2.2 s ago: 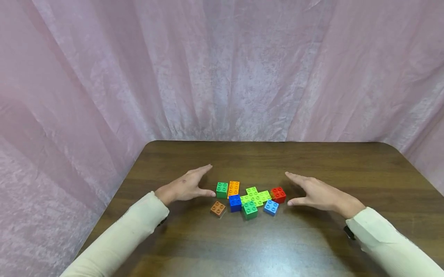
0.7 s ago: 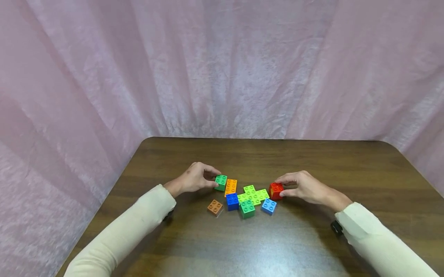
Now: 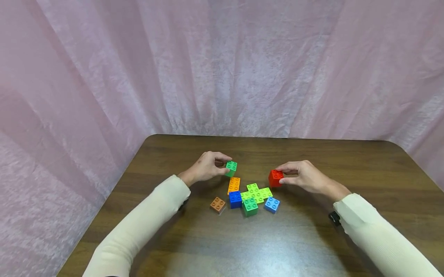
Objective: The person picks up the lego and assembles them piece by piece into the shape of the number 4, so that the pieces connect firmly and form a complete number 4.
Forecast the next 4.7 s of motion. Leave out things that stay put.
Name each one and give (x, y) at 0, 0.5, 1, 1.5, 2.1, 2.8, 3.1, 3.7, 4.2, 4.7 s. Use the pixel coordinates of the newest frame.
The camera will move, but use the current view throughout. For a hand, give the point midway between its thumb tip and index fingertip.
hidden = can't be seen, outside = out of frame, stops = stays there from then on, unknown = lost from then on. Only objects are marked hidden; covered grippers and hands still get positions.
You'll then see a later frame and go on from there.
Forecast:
green square brick: (231, 168) (237, 167) (242, 168) (245, 169) (247, 169) stops
red square brick: (276, 178) (274, 171) (271, 168) (267, 166) (263, 164) (258, 163) (257, 164) (256, 164) (256, 164) (252, 163)
left hand: (228, 165) (235, 164) (240, 165) (244, 167) (247, 166) (246, 168) stops
right hand: (276, 175) (275, 169) (271, 166) (267, 164) (263, 162) (258, 162) (257, 162) (257, 162) (256, 163) (251, 162)

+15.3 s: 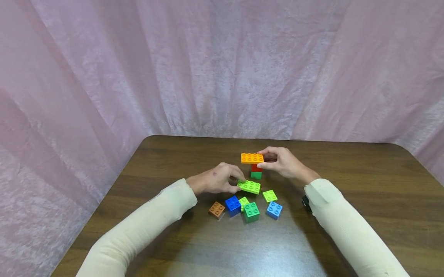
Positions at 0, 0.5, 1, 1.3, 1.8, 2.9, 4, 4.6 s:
long lime green plate: (249, 186) (244, 178) (243, 167) (242, 157) stops
left hand: (241, 186) (236, 179) (233, 170) (232, 161) (234, 156) (236, 157) (236, 156) (230, 159)

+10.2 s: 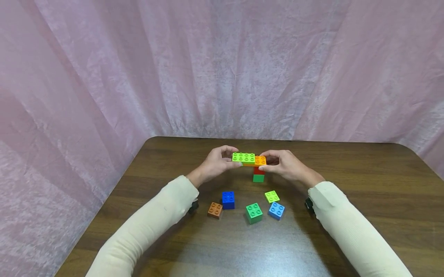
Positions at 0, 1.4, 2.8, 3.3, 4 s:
right hand: (257, 163) (257, 163) (273, 185) (270, 194) (270, 194)

